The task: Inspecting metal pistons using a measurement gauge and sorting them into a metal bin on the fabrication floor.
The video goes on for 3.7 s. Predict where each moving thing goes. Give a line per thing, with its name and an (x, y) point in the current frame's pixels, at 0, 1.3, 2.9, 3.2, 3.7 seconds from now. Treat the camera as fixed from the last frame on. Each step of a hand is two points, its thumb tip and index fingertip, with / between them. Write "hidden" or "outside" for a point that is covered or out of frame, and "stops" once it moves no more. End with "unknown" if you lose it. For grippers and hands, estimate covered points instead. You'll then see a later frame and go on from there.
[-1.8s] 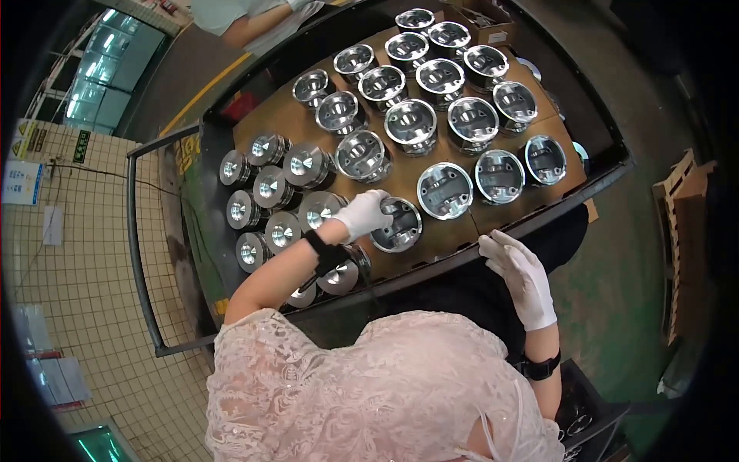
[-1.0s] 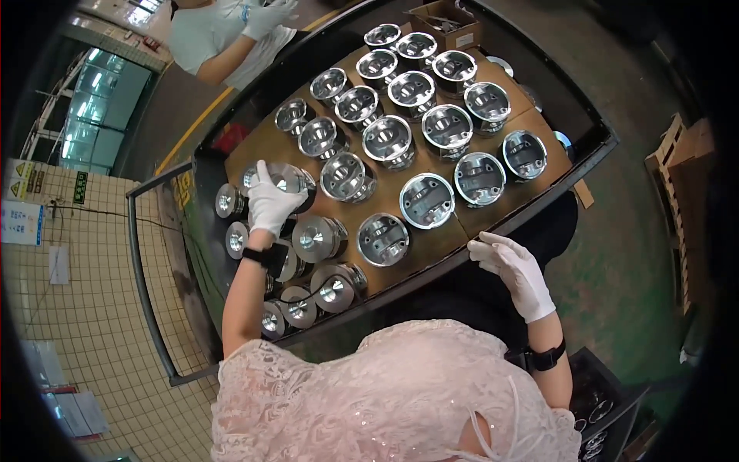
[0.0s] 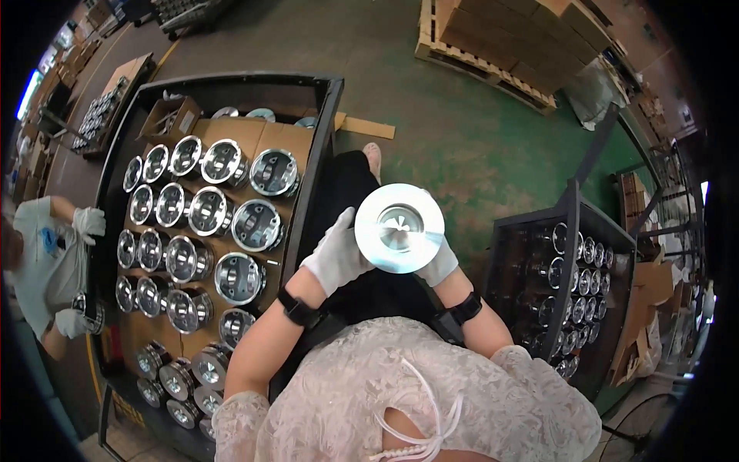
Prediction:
machined metal piston: (400, 229) (379, 220) (299, 284) (204, 361) (159, 341)
left hand: (350, 207)/(379, 217) (345, 200)/(357, 177) (285, 292)/(257, 240) (191, 366)/(184, 342) (149, 343)/(144, 338)
right hand: (419, 197)/(391, 200) (389, 237)/(382, 199) (302, 237)/(275, 219) (259, 294)/(244, 297) (272, 283)/(268, 285)

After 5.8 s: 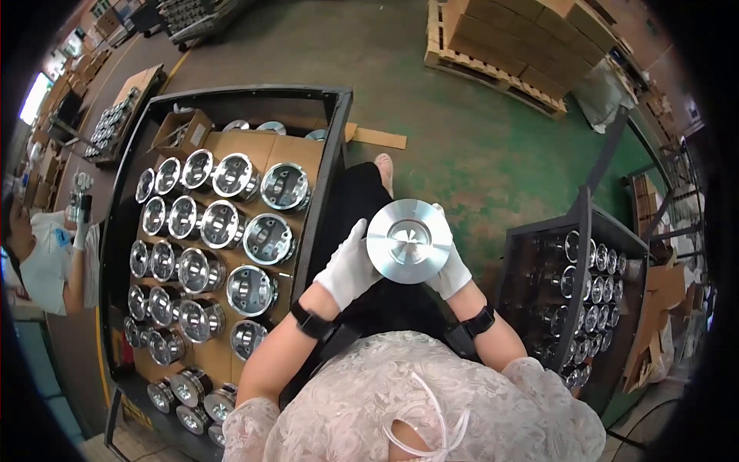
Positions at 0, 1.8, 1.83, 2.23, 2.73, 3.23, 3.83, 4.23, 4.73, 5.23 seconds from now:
machined metal piston: (409, 241) (377, 229) (377, 228) (383, 224) (388, 220) (364, 239) (367, 262) (282, 373) (221, 391) (202, 415)
left hand: (381, 237)/(396, 235) (352, 211)/(377, 212) (348, 209)/(374, 209) (333, 191)/(348, 181) (340, 235)/(348, 210) (340, 217)/(371, 208) (380, 299)/(302, 236) (264, 379)/(246, 346) (209, 392)/(203, 383) (190, 424)/(180, 409)
right hand: (440, 207)/(405, 210) (410, 253)/(424, 219) (410, 253)/(419, 225) (392, 252)/(356, 241) (402, 233)/(404, 201) (399, 259)/(419, 204) (401, 199)/(359, 192) (273, 310)/(258, 330) (286, 311)/(276, 310) (261, 389)/(262, 377)

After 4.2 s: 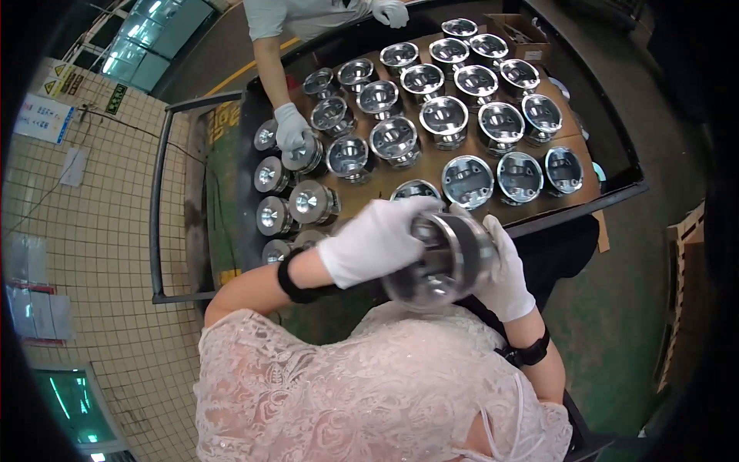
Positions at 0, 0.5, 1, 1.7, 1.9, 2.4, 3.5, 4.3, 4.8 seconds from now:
machined metal piston: (439, 259) (335, 195) (294, 186) (285, 199) (305, 199) (356, 212) stops
machined metal piston: (353, 238) (353, 238) (353, 238) (356, 235) (389, 228) (493, 216) (427, 203) (406, 197) (416, 208)
small open cardboard box: (517, 37) (517, 37) (517, 37) (517, 37) (517, 37) (517, 37) (517, 37) (520, 48) (555, 80)
left hand: (414, 241)/(436, 207) (325, 183)/(328, 173) (274, 179)/(282, 162) (264, 193)/(270, 178) (292, 189)/(297, 176) (355, 201)/(357, 189) (415, 173)/(448, 176) (424, 159)/(446, 162) (435, 184)/(457, 188)
right hand: (493, 219)/(452, 210) (489, 230)/(472, 217) (360, 234)/(368, 228) (361, 232)/(368, 240) (401, 228)/(406, 232) (511, 233)/(508, 225) (588, 37)/(586, 46) (541, 64)/(537, 62) (548, 65)/(546, 75)

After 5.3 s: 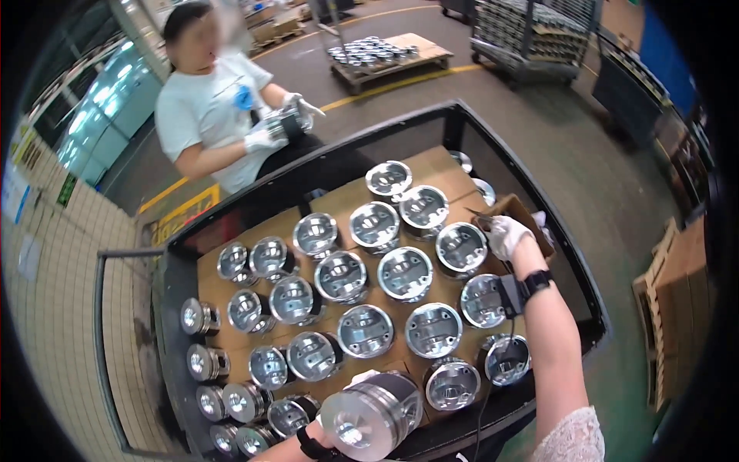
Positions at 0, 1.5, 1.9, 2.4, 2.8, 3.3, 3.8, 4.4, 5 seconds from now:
machined metal piston: (371, 416) outside outside outside outside outside (436, 398) (460, 420) outside
flat dark metal tool: hidden outside outside outside (514, 457) (530, 276) (519, 282) hidden hidden
left hand: (350, 391)/(371, 382) outside/(492, 451) (464, 440)/(477, 439) (458, 434)/(477, 440) (466, 441)/(485, 446) (428, 416)/(445, 427) (401, 367)/(421, 362) (440, 392)/(465, 390) (507, 442)/(513, 427)
right hand: (488, 215)/(498, 222) outside outside outside outside/(534, 452) (535, 306)/(536, 285) (526, 320)/(527, 291) outside/(457, 448) (501, 455)/(482, 431)

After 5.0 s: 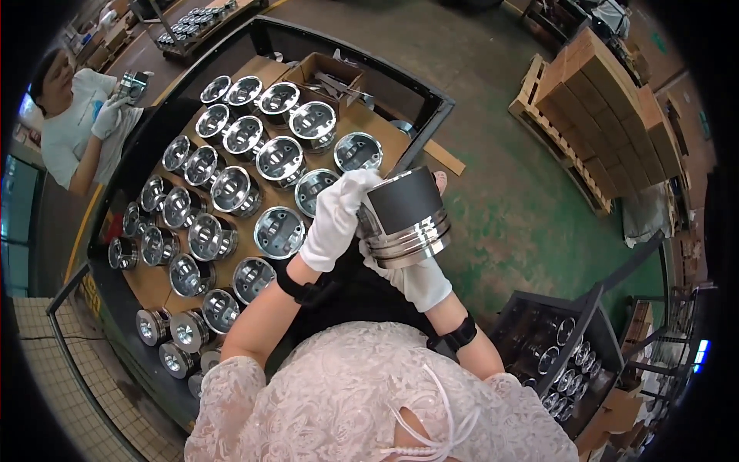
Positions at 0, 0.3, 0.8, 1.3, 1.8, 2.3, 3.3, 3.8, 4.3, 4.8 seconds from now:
machined metal piston: (404, 217) (415, 201) (405, 209) (392, 217) (328, 291) (134, 333) (132, 285) stops
machined metal piston: (189, 330) (189, 330) (189, 330) (189, 330) (189, 330) (189, 330) (189, 330) (175, 325) (340, 246) (440, 251)
left hand: (359, 179)/(380, 187) (361, 219)/(358, 193) (368, 193)/(393, 192) (385, 230)/(369, 196) (299, 294)/(285, 245) (131, 328)/(126, 315) (206, 329)/(171, 308) (189, 329)/(146, 309) (348, 283)/(324, 188) (421, 211)/(441, 227)
right hand: (400, 233)/(369, 220) (424, 215)/(413, 194) (432, 223)/(459, 176) (459, 210)/(416, 188) (337, 229)/(298, 240) (308, 253)/(289, 249) (308, 256)/(296, 253) (311, 273)/(298, 268) (376, 200)/(342, 193) (473, 222)/(447, 212)

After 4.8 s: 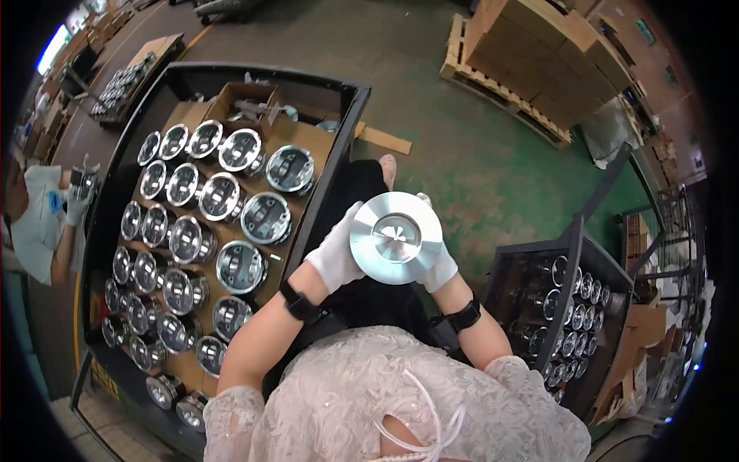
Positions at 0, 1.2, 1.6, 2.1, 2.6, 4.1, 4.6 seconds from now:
machined metal piston: (396, 237) (373, 212) (348, 218) (368, 242) (219, 399) (176, 373) hidden
machined metal piston: hidden hidden hidden hidden hidden (235, 406) (178, 399)
left hand: (363, 205)/(390, 213) (354, 222)/(355, 199) (311, 208)/(342, 194) (366, 283)/(296, 210) (203, 392)/(195, 373) (252, 403)/(216, 402) (194, 401)/(153, 389)
right hand: (419, 198)/(389, 197) (390, 222)/(411, 165) (368, 242)/(405, 182) (391, 192)/(380, 182) (236, 302)/(225, 327) (278, 294)/(266, 295) (245, 316)/(234, 325)

